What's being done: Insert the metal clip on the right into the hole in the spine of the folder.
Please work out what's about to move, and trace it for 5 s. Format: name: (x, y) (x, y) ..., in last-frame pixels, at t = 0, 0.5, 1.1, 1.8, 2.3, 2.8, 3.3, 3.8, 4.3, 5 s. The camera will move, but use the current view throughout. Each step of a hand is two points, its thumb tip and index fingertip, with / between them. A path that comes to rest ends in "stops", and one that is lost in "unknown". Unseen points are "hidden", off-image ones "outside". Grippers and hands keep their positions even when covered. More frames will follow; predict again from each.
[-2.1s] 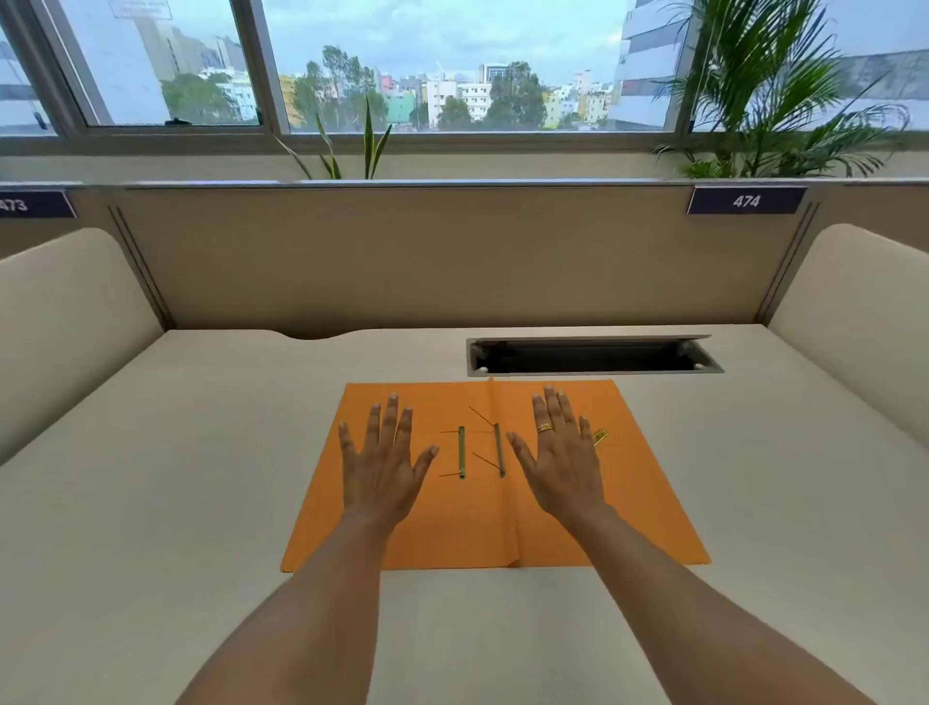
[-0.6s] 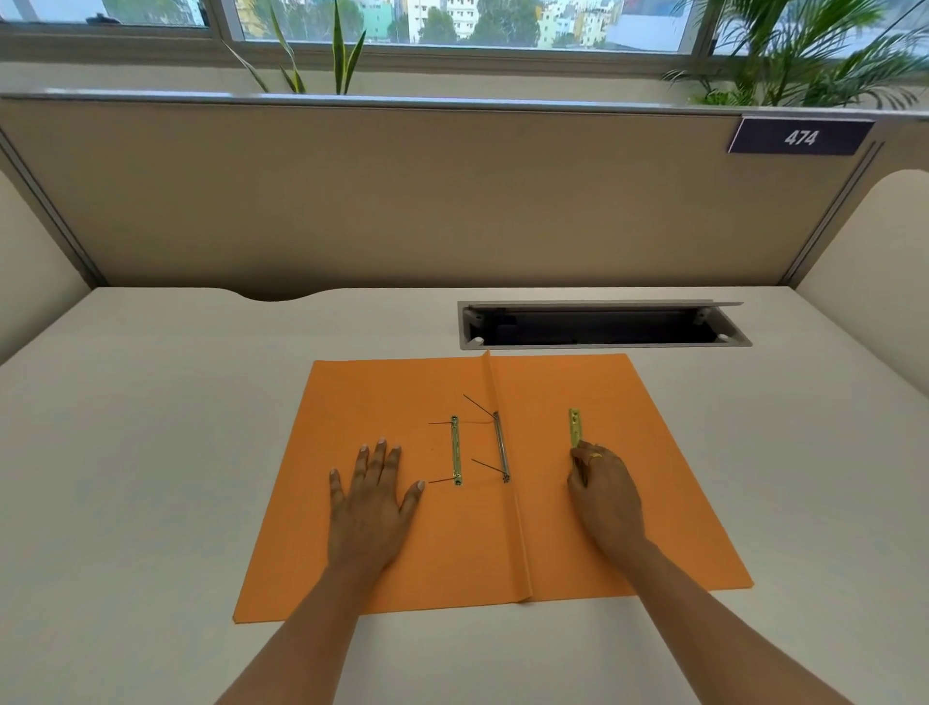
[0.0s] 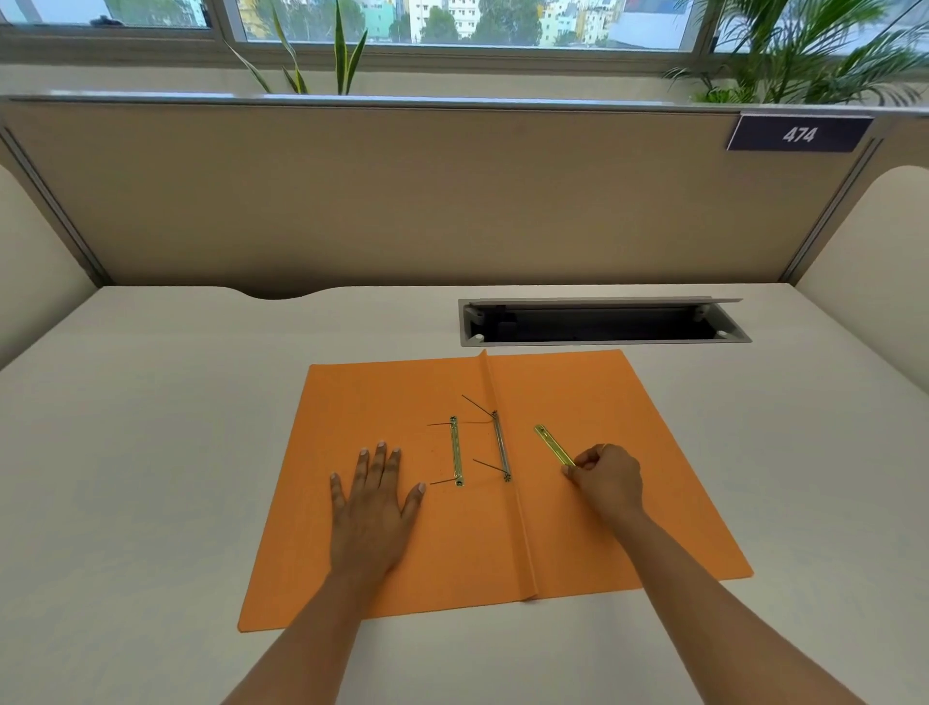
gold metal clip bar: (568, 462) (576, 481) (490, 454) (447, 458) (456, 456) (461, 459) (460, 458) (461, 457) (466, 457) (493, 457)
left hand: (424, 485)/(392, 440) (430, 501)/(395, 455) (462, 433)/(465, 445) (450, 431)/(460, 442) (462, 429)/(468, 438) (470, 434)/(473, 442) (465, 433)/(472, 441) (467, 432)/(472, 441) (470, 435)/(474, 443) (449, 447)/(449, 436)
right hand: (564, 468)/(576, 465) (565, 482)/(582, 479) (491, 449)/(500, 448) (481, 418)/(479, 409) (471, 415)/(470, 416) (472, 415)/(469, 416) (482, 475)/(478, 471) (473, 487)/(469, 483) (471, 476)/(470, 470) (500, 474)/(494, 468)

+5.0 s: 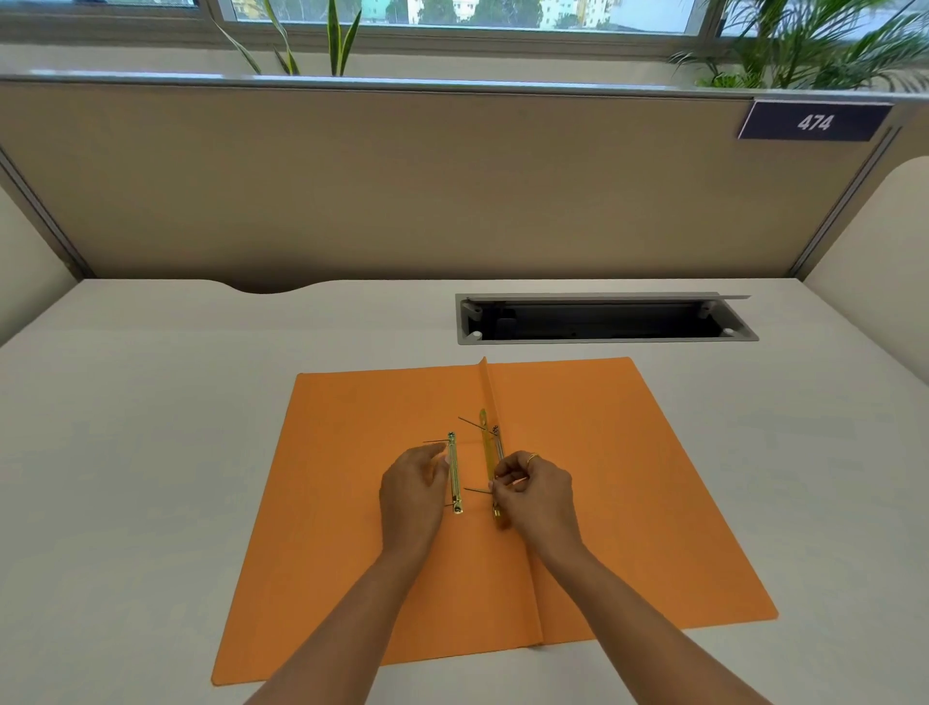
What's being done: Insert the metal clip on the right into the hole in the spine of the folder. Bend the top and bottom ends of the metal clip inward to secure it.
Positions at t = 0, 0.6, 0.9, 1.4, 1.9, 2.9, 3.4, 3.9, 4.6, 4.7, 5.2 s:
left hand: (445, 453)/(445, 441) (448, 475)/(440, 444) (447, 475)/(440, 443) (456, 475)/(440, 445) (517, 507)/(507, 448) (530, 521)/(508, 445) (531, 518)/(510, 446) (529, 520)/(510, 447) (531, 521)/(510, 449) (530, 520)/(509, 447) (530, 508)/(502, 473)
right hand: (498, 482)/(492, 476) (509, 479)/(503, 461) (515, 477)/(506, 463) (507, 521)/(503, 466) (505, 519)/(504, 463) (493, 430)/(493, 422) (504, 424)/(510, 425) (496, 423)/(503, 422) (485, 425)/(483, 417) (483, 427)/(479, 420) (488, 418)/(489, 415)

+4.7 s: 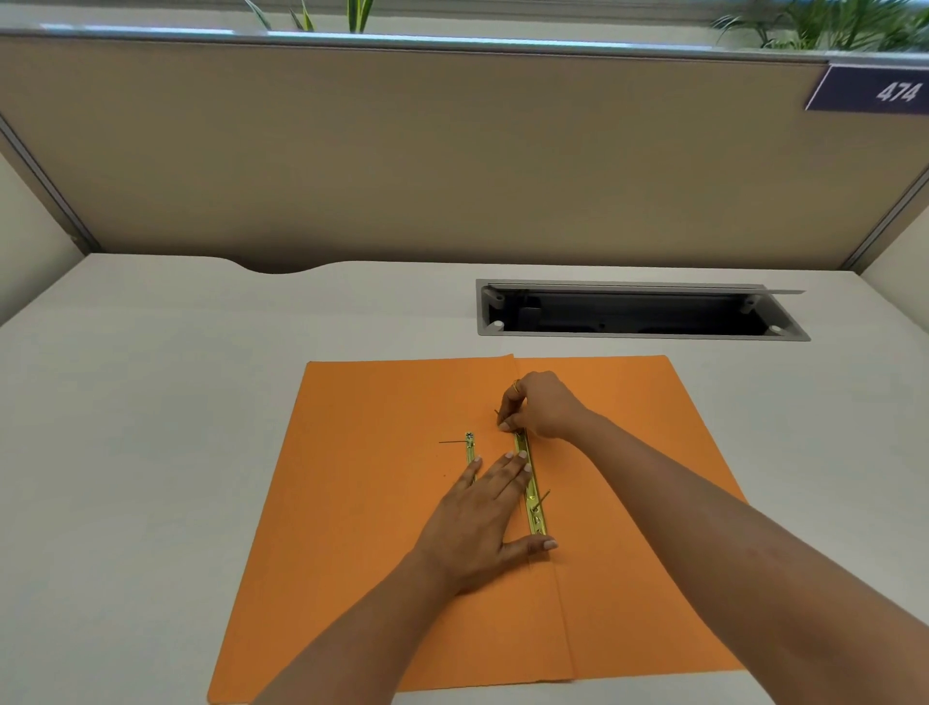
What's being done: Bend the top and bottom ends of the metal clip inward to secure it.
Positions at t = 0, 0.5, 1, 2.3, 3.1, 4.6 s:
left hand: (556, 541)/(532, 453) (555, 525)/(523, 479) (554, 528)/(529, 454) stops
right hand: (503, 428)/(500, 420) (509, 419)/(510, 414) (520, 433)/(524, 434) (516, 420)/(524, 420) (514, 422)/(526, 424) (528, 416)/(528, 407)

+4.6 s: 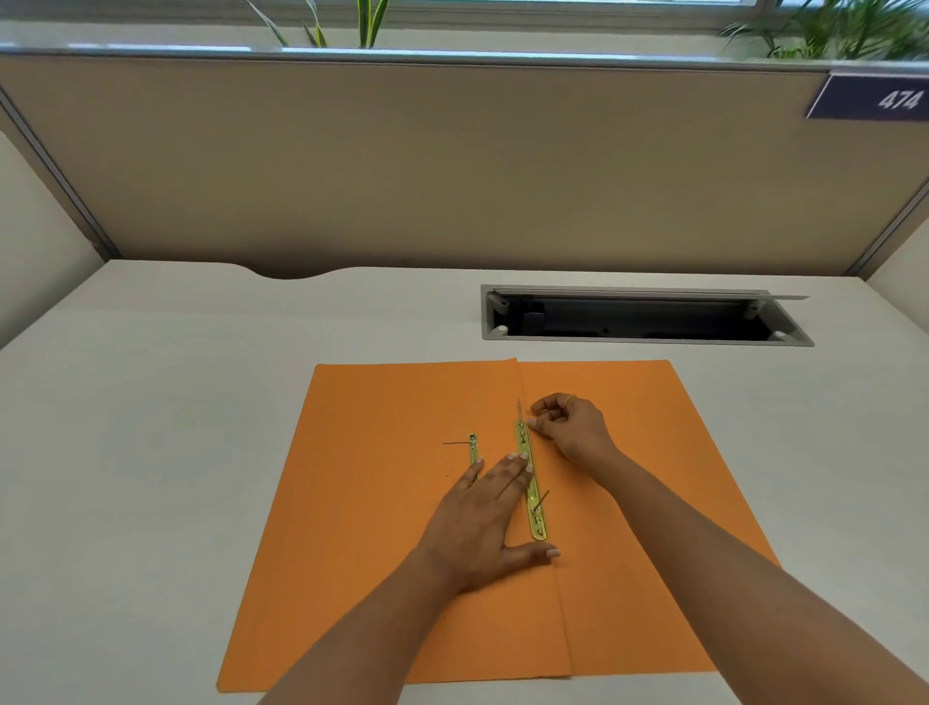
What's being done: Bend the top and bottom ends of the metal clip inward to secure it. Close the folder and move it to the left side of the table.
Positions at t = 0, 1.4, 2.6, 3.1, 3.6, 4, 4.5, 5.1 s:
left hand: (562, 547)/(533, 454) (555, 588)/(530, 459) (553, 584)/(529, 459) (554, 587)/(530, 459) (547, 585)/(502, 481) (480, 630)/(417, 514) (353, 611)/(285, 561) (284, 601)/(229, 592)
right hand: (530, 418)/(531, 410) (548, 524)/(540, 510) (536, 547)/(530, 534) (554, 570)/(537, 544) (592, 581)/(571, 554) (591, 638)/(592, 568) (578, 662)/(589, 588) (583, 675)/(585, 599)

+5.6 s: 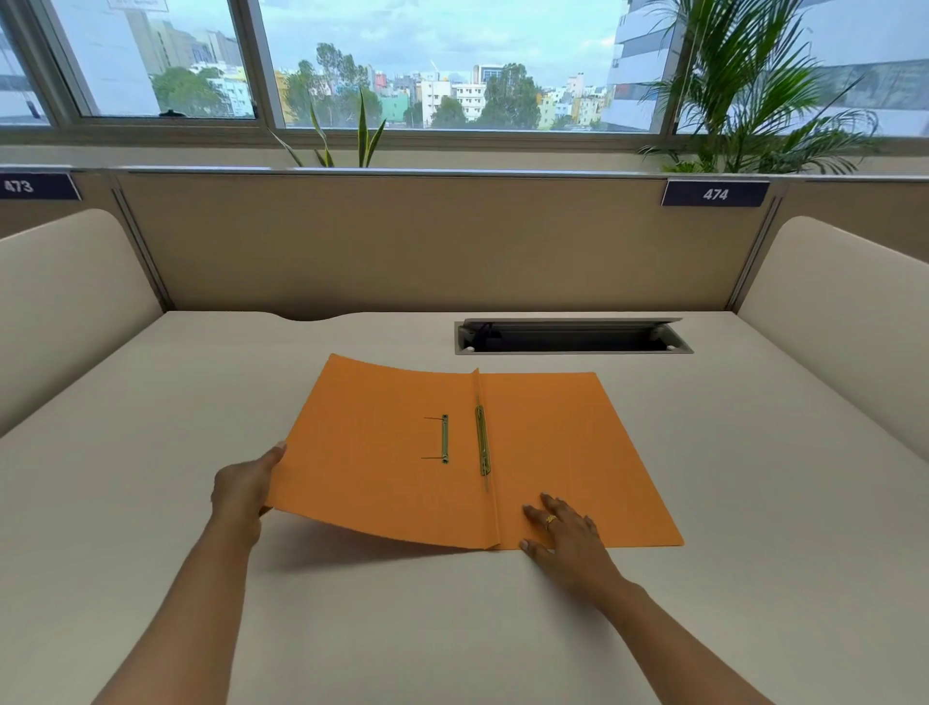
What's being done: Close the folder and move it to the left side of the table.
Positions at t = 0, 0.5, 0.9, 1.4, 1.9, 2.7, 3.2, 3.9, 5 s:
orange paper folder: (476, 456) (502, 448) (534, 436) (575, 435) (566, 455) (565, 465) (563, 473) (568, 468) (571, 464)
left hand: (288, 446)/(279, 465) (345, 331)/(393, 347) (496, 443)/(509, 414) (500, 540)/(513, 508) (510, 548)/(515, 517) (506, 461)/(481, 449) (497, 426)/(465, 428) (485, 454)/(488, 429) (481, 456)/(486, 424)
right hand: (521, 536)/(524, 498) (502, 449)/(502, 422) (504, 414)/(533, 347) (646, 463)/(681, 426) (659, 526)/(690, 518) (631, 476)/(659, 472) (611, 457)/(648, 443) (610, 457)/(650, 443) (643, 464)/(646, 455)

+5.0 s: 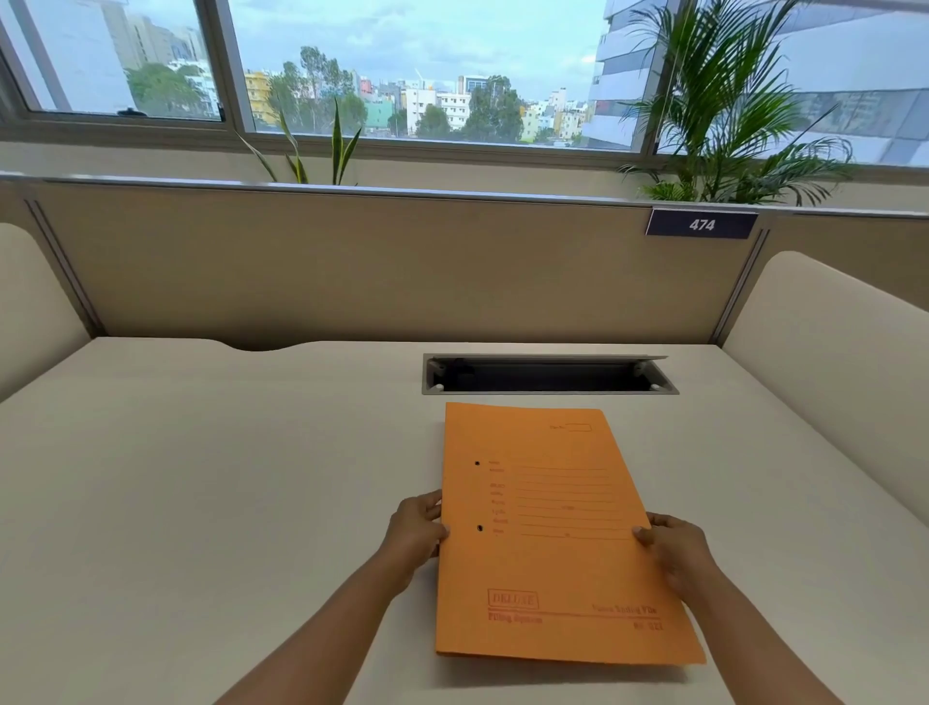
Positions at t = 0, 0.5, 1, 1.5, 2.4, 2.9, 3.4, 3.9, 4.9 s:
orange paper folder: (547, 523) (451, 497) (175, 463) (25, 450) outside (21, 422) (62, 392) (73, 385) (65, 381)
left hand: (441, 535)/(450, 490) (336, 511)/(342, 477) (68, 474)/(94, 438) outside (18, 471)/(0, 440) (48, 438)/(32, 409) (83, 407)/(68, 383) (93, 399)/(77, 377) (39, 447)/(27, 425)
right hand: (628, 537)/(631, 523) (548, 503)/(550, 487) (295, 476)/(297, 458) (144, 452)/(140, 442) (3, 504)/(81, 448) (39, 468)/(105, 420) (81, 433)/(135, 393) (90, 425)/(141, 386) (48, 464)/(93, 436)

